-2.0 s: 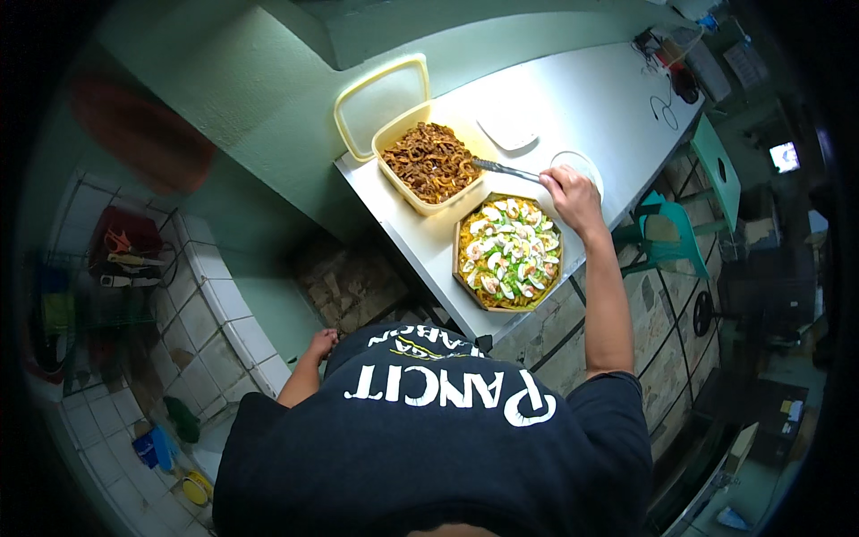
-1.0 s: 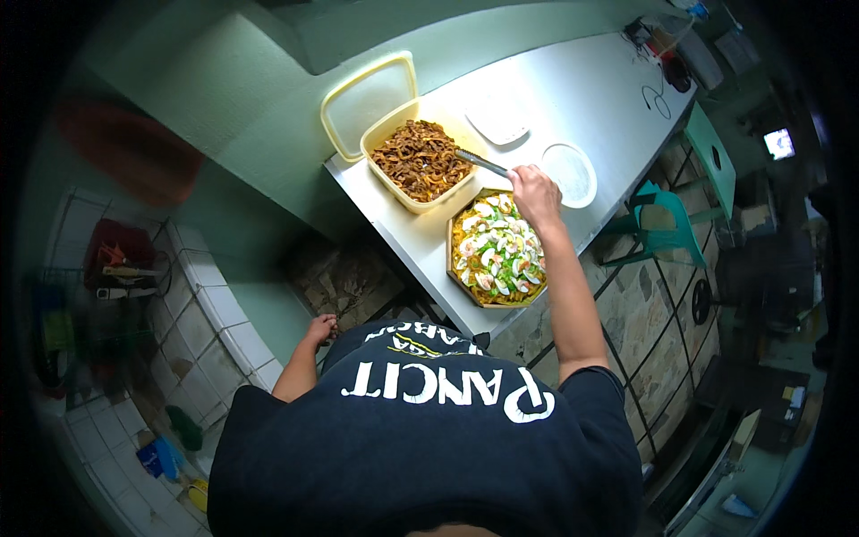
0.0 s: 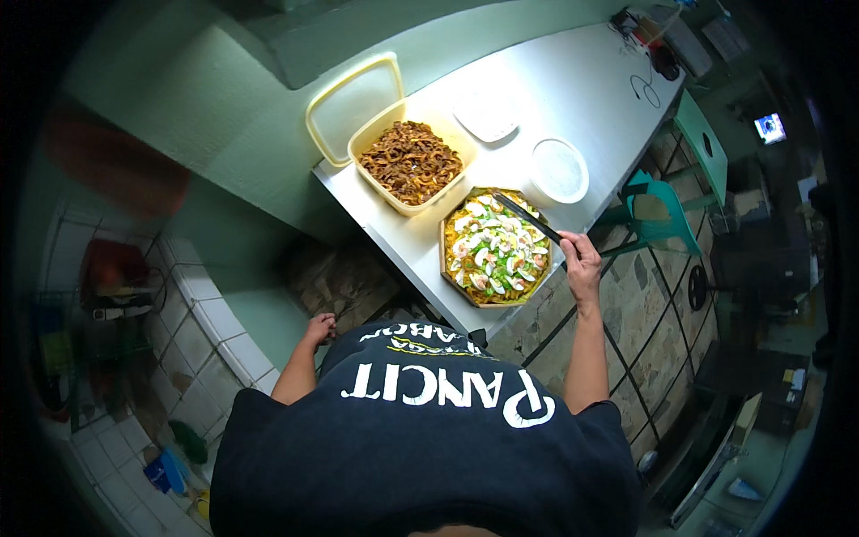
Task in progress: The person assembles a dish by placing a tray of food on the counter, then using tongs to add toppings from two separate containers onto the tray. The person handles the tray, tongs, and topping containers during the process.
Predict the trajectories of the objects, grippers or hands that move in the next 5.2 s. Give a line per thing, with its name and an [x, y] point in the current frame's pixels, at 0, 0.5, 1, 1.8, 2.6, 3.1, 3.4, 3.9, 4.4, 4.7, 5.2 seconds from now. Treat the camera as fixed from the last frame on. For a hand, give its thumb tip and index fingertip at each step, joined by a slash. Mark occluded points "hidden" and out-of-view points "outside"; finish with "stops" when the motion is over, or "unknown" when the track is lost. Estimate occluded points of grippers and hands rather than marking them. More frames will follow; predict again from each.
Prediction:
metal tongs: [530, 219] [538, 263] [460, 162] [523, 194] [561, 222] [464, 148] [479, 142] [576, 241] [575, 254] [505, 165] [452, 156]
left hand: [333, 319]/[334, 314] [333, 314]/[334, 309] [333, 322]/[334, 318] [330, 331]/[331, 327] [330, 329]/[332, 325] [335, 329]/[337, 325] [330, 347]/[331, 343] [331, 317]/[333, 313] [333, 315]/[335, 311] [334, 326]/[336, 321] [330, 341]/[331, 337]
right hand: [564, 240]/[562, 234] [568, 277]/[567, 273] [492, 170]/[492, 170] [559, 195]/[562, 203] [585, 228]/[588, 236] [483, 149]/[483, 147] [504, 142]/[506, 144] [604, 249]/[605, 248] [601, 261]/[602, 258] [544, 183]/[543, 182] [473, 151]/[480, 158]

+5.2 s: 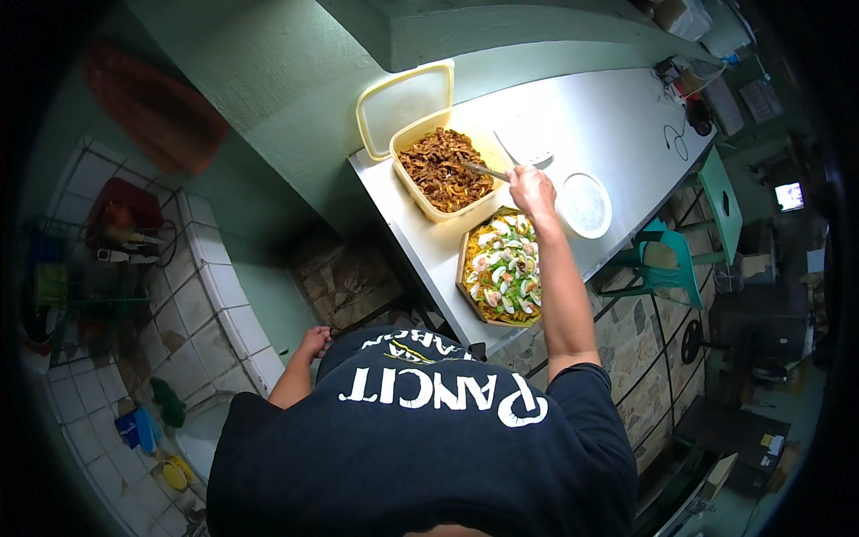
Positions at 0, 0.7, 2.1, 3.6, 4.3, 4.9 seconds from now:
metal tongs: [489, 172] [556, 288] [546, 284] [476, 190] [491, 179] [567, 321]
left hand: [328, 330]/[330, 326] [338, 306]/[340, 302] [336, 317]/[338, 314] [345, 308]/[347, 303] [338, 320]/[339, 315] [338, 306]/[340, 302]
right hand: [510, 171]/[514, 179] [572, 314]/[578, 302] [572, 312]/[575, 302] [494, 185]/[499, 188] [522, 184]/[524, 187] [590, 340]/[589, 339]

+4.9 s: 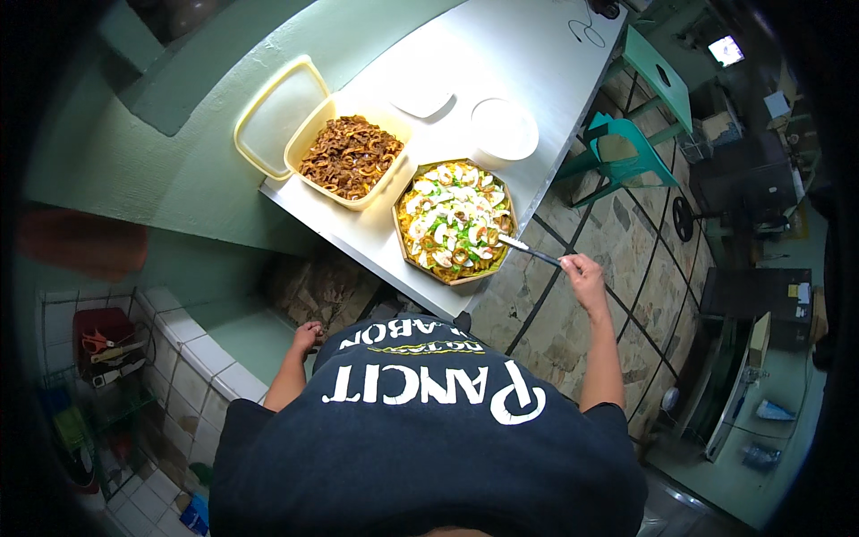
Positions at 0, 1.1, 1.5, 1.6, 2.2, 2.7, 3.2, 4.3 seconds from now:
metal tongs: [533, 251] [373, 128] [372, 123] [381, 121] [374, 116] [499, 196] [480, 160] [376, 128]
left hand: [319, 325]/[321, 321] [325, 345]/[326, 340] [324, 344]/[325, 339] [324, 341]/[325, 336] [323, 348]/[323, 343] [318, 333]/[319, 329] [318, 332]/[320, 327] [322, 343]/[322, 338]
right hand: [564, 260]/[563, 260] [390, 125]/[390, 116] [396, 123]/[398, 115] [397, 119]/[403, 114] [406, 114]/[409, 113] [533, 208]/[531, 205] [515, 176]/[512, 172] [399, 124]/[406, 126]

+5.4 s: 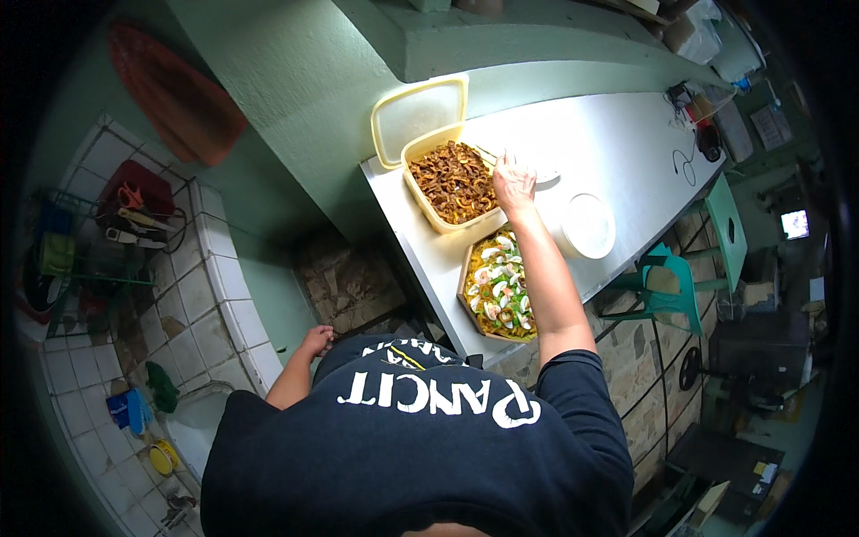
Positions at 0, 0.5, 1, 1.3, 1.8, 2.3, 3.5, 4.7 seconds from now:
metal tongs: [487, 157] [504, 147] [492, 154] [521, 171] [543, 291] [559, 255] [495, 177] [521, 212]
left hand: [331, 332]/[333, 327] [330, 334]/[332, 330] [331, 328]/[333, 324] [328, 335]/[330, 331] [338, 312]/[340, 310] [336, 314]/[338, 311] [335, 323]/[337, 320] [335, 323]/[336, 320]
right hand: [503, 168]/[505, 163] [523, 157]/[528, 159] [508, 168]/[509, 164] [547, 194]/[547, 191] [566, 315]/[566, 312] [581, 285]/[579, 280] [518, 186]/[520, 185] [553, 232]/[551, 233]

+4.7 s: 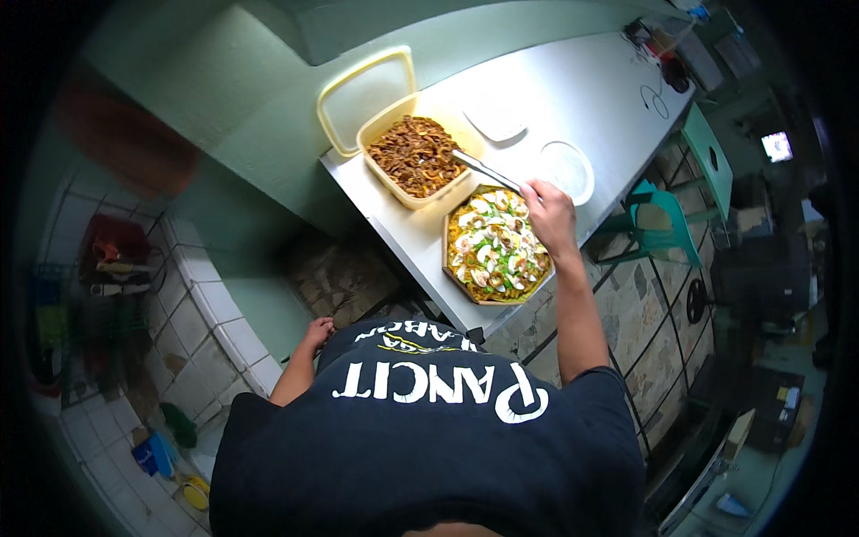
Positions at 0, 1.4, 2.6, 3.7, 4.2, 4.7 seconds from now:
metal tongs: [489, 172] [483, 145] [509, 180] [452, 155] [438, 160] [494, 174]
right hand: [526, 186]/[524, 188] [516, 150]/[518, 151] [543, 202]/[541, 197] [475, 159]/[480, 157] [460, 157]/[468, 159] [531, 187]/[528, 186]

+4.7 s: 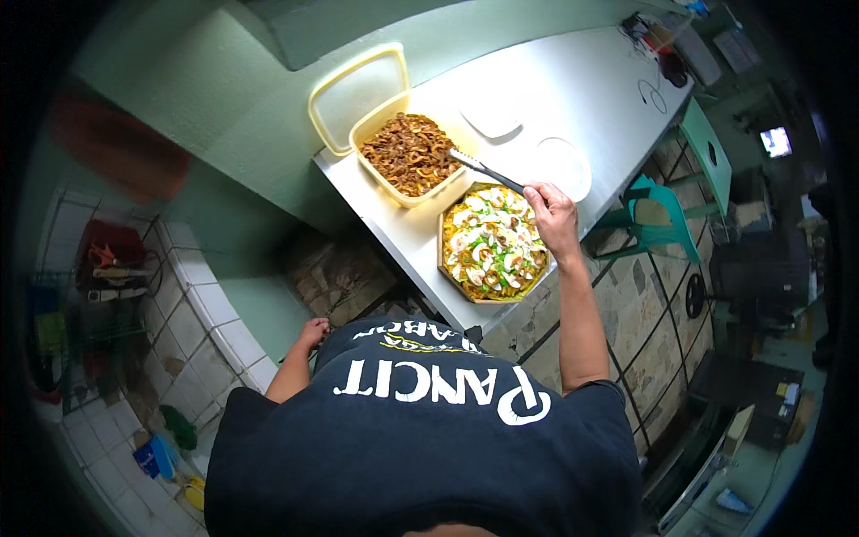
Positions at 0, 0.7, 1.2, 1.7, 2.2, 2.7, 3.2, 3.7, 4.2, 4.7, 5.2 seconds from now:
metal tongs: [489, 172] [441, 155] [550, 270] [559, 260] [456, 165] [462, 151] [468, 151] [548, 200] [556, 262] [489, 150] [452, 131]
left hand: [327, 321]/[329, 317] [326, 322]/[328, 318] [331, 306]/[333, 302] [337, 296]/[338, 292] [326, 323]/[328, 319] [326, 327]/[328, 323] [327, 326]/[329, 322] [327, 313]/[330, 310] [330, 293]/[333, 289] [328, 313]/[330, 309] [328, 328]/[330, 325]
right hand: [526, 184]/[523, 183] [471, 158]/[471, 150] [576, 291]/[579, 280] [583, 286]/[586, 276] [482, 165]/[489, 166] [484, 154]/[491, 156] [494, 151]/[499, 152] [582, 222]/[580, 223] [582, 281]/[581, 283] [520, 163]/[523, 163] [471, 126]/[478, 126]

